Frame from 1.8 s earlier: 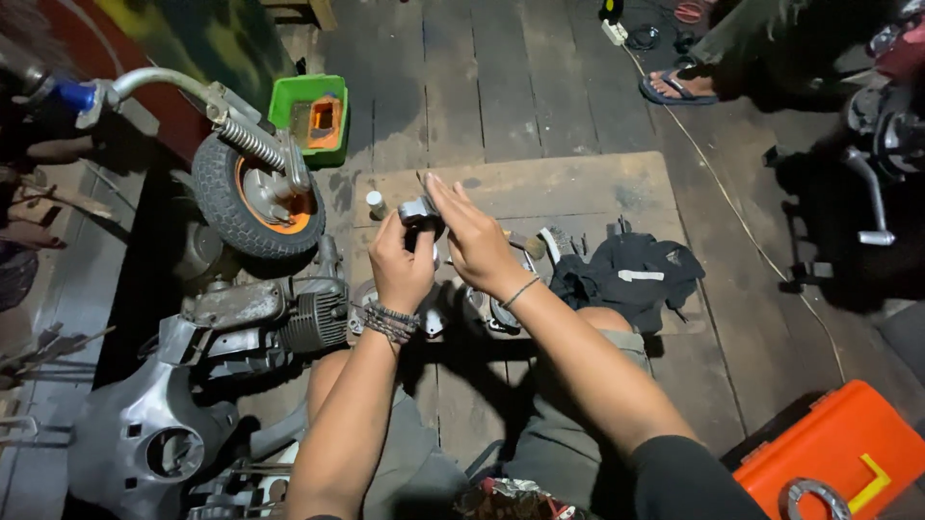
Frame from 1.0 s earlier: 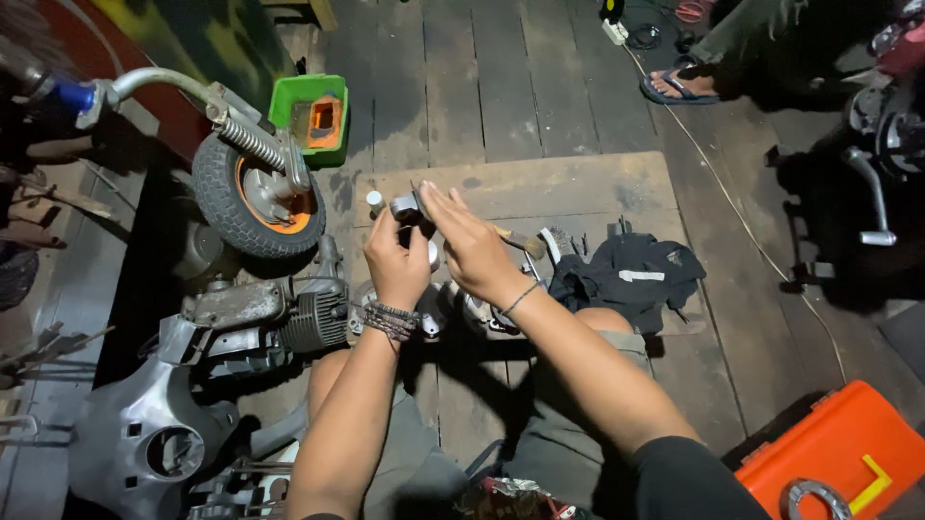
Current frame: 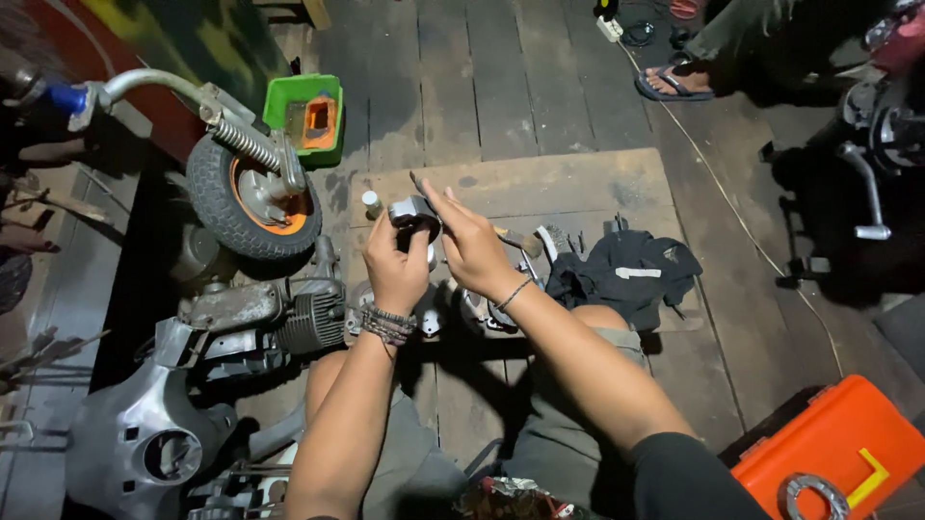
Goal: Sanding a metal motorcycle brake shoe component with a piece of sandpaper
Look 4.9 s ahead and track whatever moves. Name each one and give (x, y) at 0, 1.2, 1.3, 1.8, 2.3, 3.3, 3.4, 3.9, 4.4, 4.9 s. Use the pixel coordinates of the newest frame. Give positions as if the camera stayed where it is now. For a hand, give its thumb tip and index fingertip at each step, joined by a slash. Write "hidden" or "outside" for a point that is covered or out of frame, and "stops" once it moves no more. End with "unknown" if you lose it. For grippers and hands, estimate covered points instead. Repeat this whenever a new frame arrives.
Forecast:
curved metal brake shoe: (413, 214) (408, 211) (412, 213) (414, 212) (405, 212) (406, 210) (405, 207) (403, 206) (392, 203) (402, 208)
piece of dark sandpaper: (418, 186) (417, 191) (419, 191) (419, 189) (412, 200) (415, 194) (415, 197) (414, 196) (407, 204) (415, 196)
left hand: (420, 221)/(421, 216) (415, 220)/(416, 208) (420, 224)/(420, 213) (423, 226)/(419, 215) (415, 221)/(415, 208) (412, 223)/(411, 206) (411, 220)/(408, 203) (410, 219)/(402, 202) (402, 215)/(392, 204) (412, 219)/(404, 206)
right hand: (455, 228)/(425, 186) (449, 219)/(417, 185) (452, 220)/(420, 185) (453, 218)/(420, 181) (448, 228)/(412, 195) (450, 226)/(417, 188) (450, 227)/(415, 190) (450, 227)/(416, 191) (437, 235)/(406, 202) (444, 227)/(414, 192)

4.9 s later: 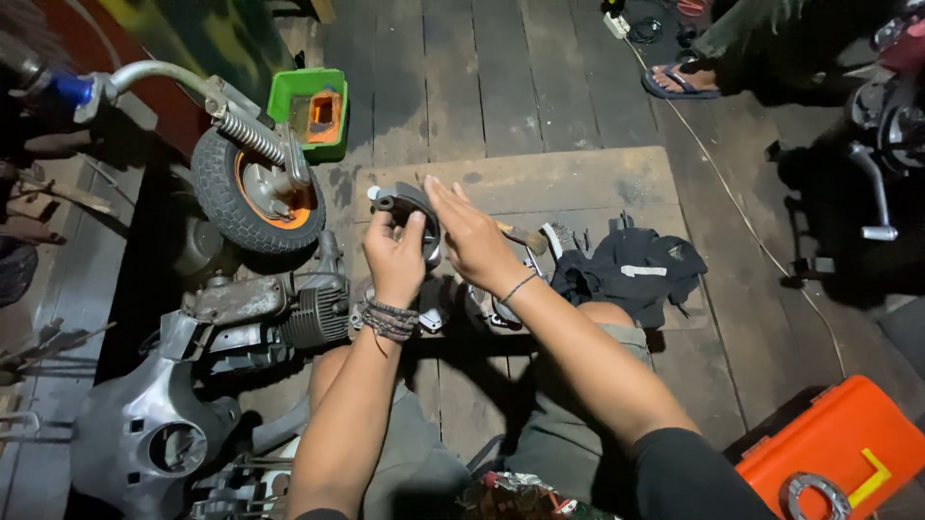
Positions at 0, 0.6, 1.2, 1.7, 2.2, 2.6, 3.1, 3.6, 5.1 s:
left hand: (419, 214)/(411, 201) (426, 216)/(421, 203) (429, 216)/(425, 202) (425, 215)/(420, 199) (420, 216)/(422, 203) (429, 219)/(427, 204) stops

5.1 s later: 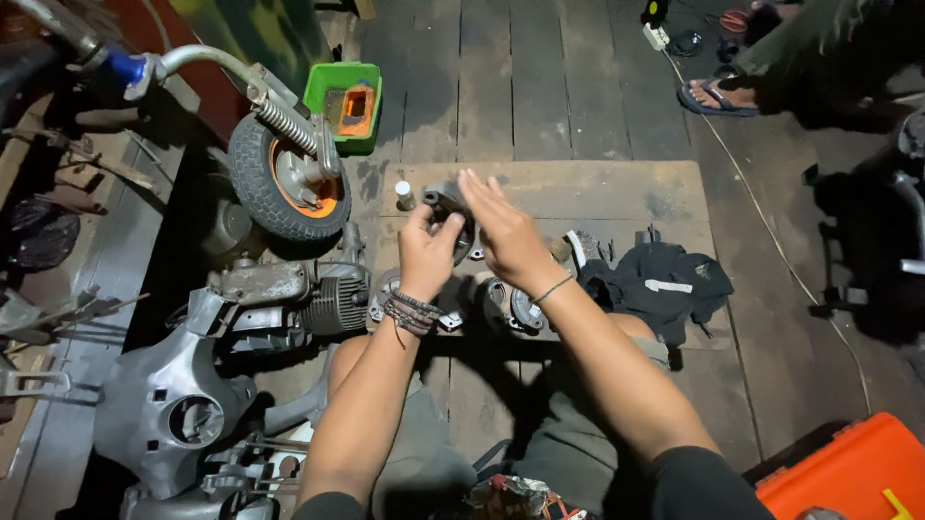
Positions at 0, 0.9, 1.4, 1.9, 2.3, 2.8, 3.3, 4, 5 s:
curved metal brake shoe: (449, 202) (433, 195) (436, 196) (433, 195) (439, 197) (435, 197) (431, 193) (439, 191) (439, 193)
left hand: (459, 218)/(454, 205) (437, 208)/(430, 195) (441, 210)/(433, 199) (445, 205)/(433, 198) (446, 206)/(434, 197) (438, 204)/(427, 201) (432, 202)/(421, 195) (439, 207)/(428, 196) (438, 210)/(433, 203)
right hand: (485, 216)/(459, 183) (485, 230)/(453, 190) stops

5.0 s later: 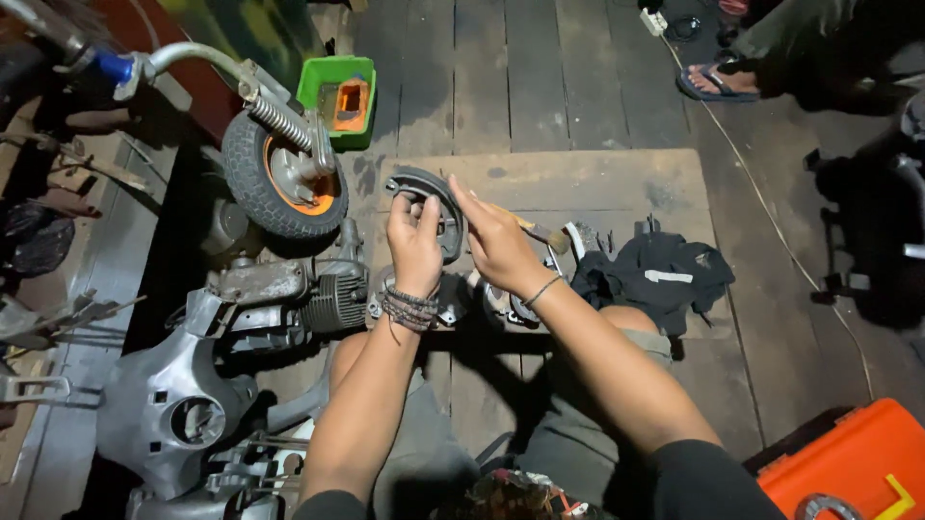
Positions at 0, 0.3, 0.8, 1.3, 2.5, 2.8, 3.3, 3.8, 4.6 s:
curved metal brake shoe: (434, 188) (431, 188) (424, 185) (431, 188) (419, 185) (418, 184) (421, 191) (413, 188) (415, 187)
left hand: (433, 204)/(428, 198) (428, 201)/(424, 195) (425, 196)/(422, 195) (430, 196)/(425, 193) (418, 195)/(410, 188) (418, 196)/(410, 189) (422, 198)/(412, 192) (409, 199)/(403, 196) (419, 196)/(407, 186)
right hand: (475, 225)/(446, 180) (473, 230)/(446, 182) (468, 236)/(440, 190) stops

